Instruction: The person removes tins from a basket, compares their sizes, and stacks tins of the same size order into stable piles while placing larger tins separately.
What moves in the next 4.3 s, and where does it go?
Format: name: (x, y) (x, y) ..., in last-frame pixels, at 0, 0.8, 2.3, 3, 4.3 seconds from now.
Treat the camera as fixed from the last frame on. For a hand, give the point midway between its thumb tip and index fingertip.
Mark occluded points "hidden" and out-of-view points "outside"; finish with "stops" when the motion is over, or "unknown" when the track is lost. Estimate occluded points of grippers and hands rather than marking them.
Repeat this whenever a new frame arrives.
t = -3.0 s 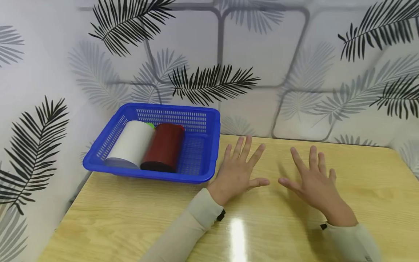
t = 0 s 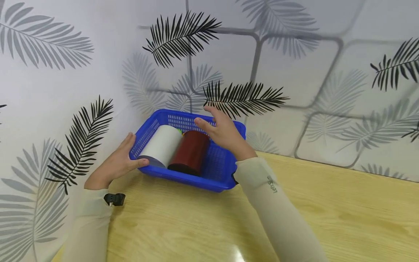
large dark red tin: (190, 152) (190, 152) (185, 152) (186, 151) (184, 145)
right hand: (202, 114) (198, 115) (196, 135) (194, 130) (186, 128)

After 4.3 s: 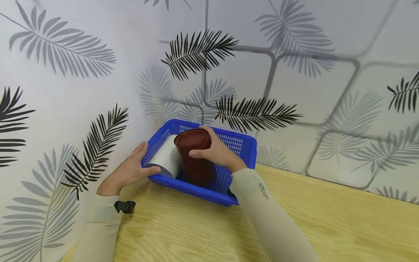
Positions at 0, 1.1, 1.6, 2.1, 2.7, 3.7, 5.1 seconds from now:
large dark red tin: (196, 156) (237, 152) (275, 165) (294, 163) (318, 180) (379, 192) (370, 187)
right hand: (198, 138) (238, 131) (274, 146) (290, 147) (312, 163) (369, 176) (364, 176)

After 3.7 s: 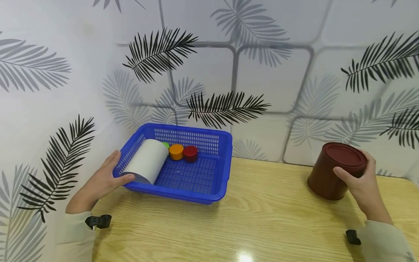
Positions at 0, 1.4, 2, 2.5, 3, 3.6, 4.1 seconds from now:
large dark red tin: (336, 171) (330, 167) (326, 167) stops
right hand: (336, 156) (333, 157) (347, 152) (356, 137) (324, 137) (282, 144) (261, 141)

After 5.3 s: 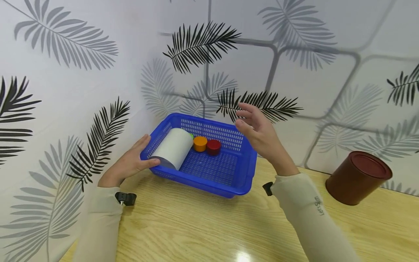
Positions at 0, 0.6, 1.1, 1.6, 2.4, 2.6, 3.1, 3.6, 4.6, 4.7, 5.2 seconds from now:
right hand: (235, 114) (214, 114) (207, 116) (197, 121) (195, 142) (195, 138) (194, 137) (197, 138) (187, 135) (188, 134) (187, 127)

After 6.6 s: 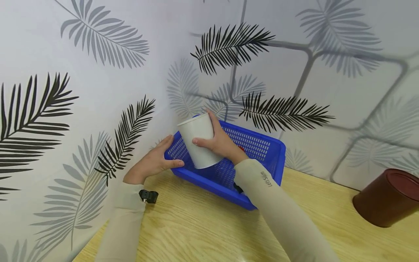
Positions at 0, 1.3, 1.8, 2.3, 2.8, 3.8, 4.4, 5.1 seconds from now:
large white tin: (200, 141) (338, 150) (401, 185) outside outside outside outside outside
right hand: (203, 124) (328, 141) (381, 178) (413, 208) outside outside outside outside

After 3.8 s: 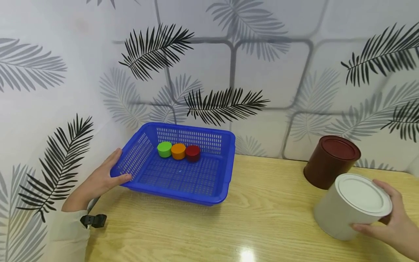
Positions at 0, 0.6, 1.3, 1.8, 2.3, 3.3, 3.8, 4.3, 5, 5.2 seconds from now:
right hand: (354, 195) (355, 196) (358, 193) (356, 183) (335, 175) (286, 156) (267, 149) (248, 140) (212, 126) (201, 121)

